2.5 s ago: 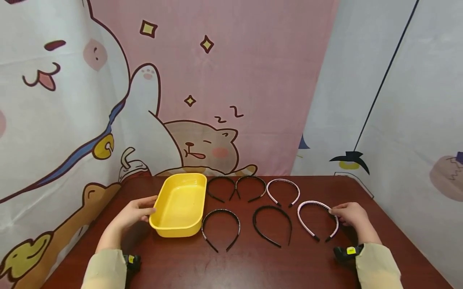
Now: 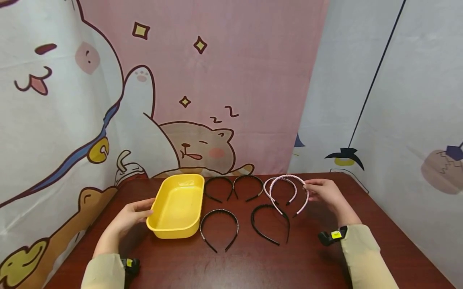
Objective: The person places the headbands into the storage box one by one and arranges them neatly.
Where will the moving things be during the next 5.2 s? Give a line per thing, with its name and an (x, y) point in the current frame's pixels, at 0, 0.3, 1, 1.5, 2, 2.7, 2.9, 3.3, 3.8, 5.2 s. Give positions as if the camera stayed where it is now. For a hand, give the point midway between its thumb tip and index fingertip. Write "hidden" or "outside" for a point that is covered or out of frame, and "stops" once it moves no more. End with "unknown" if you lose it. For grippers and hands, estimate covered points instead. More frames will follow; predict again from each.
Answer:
pink headband: (289, 194) (283, 193) (264, 193) (247, 191) (231, 187) (208, 179) (205, 177) (196, 178) (186, 183) (182, 200)
right hand: (310, 186) (303, 184) (283, 183) (267, 180) (250, 176) (227, 167) (223, 166) (215, 167) (205, 171) (196, 187)

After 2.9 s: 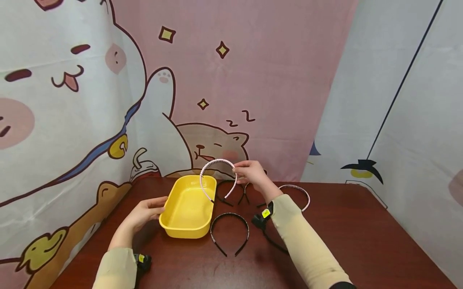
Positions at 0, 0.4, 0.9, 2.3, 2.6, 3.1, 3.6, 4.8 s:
pink headband: (218, 179) (209, 180) (199, 184) (194, 201) (191, 206) stops
right hand: (238, 169) (229, 170) (219, 173) (209, 189) (208, 188) (211, 185) (232, 182) (299, 206)

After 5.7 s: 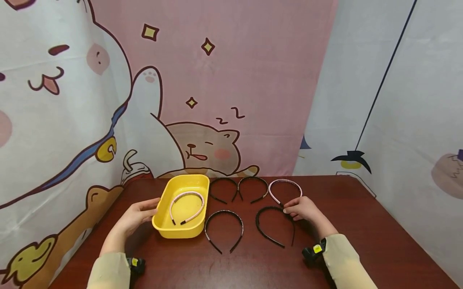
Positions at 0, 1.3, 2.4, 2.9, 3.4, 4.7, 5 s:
plain black headband: (276, 225) (272, 224) (273, 223) (273, 223) (273, 220) (272, 203) (270, 201)
right hand: (290, 211) (288, 214) (289, 212) (289, 211) (289, 207) (289, 191) (286, 190)

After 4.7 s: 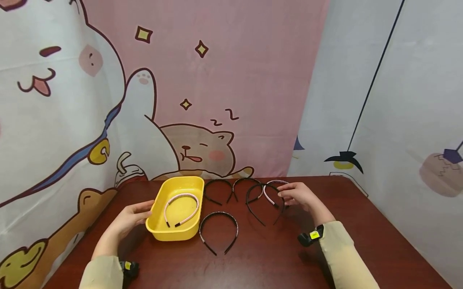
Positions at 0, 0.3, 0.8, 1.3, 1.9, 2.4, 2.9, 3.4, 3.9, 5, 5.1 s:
plain black headband: (265, 203) (263, 202) (258, 198) (252, 196) (245, 193) (236, 191) (226, 189) (217, 188) (208, 188) (185, 190) (183, 190)
right hand: (283, 192) (280, 190) (277, 187) (271, 185) (264, 183) (255, 183) (246, 180) (236, 180) (227, 178) (205, 181) (203, 181)

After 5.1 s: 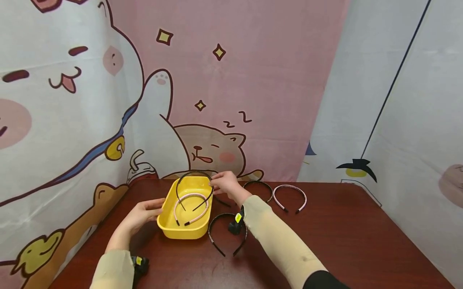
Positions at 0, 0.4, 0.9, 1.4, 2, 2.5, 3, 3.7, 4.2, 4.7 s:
plain black headband: (195, 189) (191, 191) (188, 192) (188, 195) (188, 196) (188, 200) (189, 202) (193, 209) stops
right hand: (214, 182) (210, 183) (207, 185) (207, 187) (206, 190) (206, 191) (205, 192) (213, 189) (230, 197) (243, 210)

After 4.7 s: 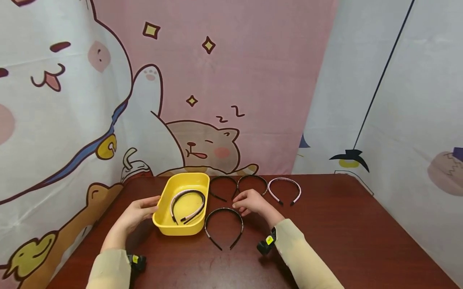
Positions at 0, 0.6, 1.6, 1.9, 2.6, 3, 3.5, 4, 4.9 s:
black headband with silver pattern: (224, 227) (224, 227) (227, 228) (231, 228) (233, 230) (233, 228) (236, 214) (236, 207) (224, 195)
right hand: (238, 205) (243, 209) (242, 216) (244, 214) (246, 214) (247, 212) (253, 201) (254, 195) (243, 185)

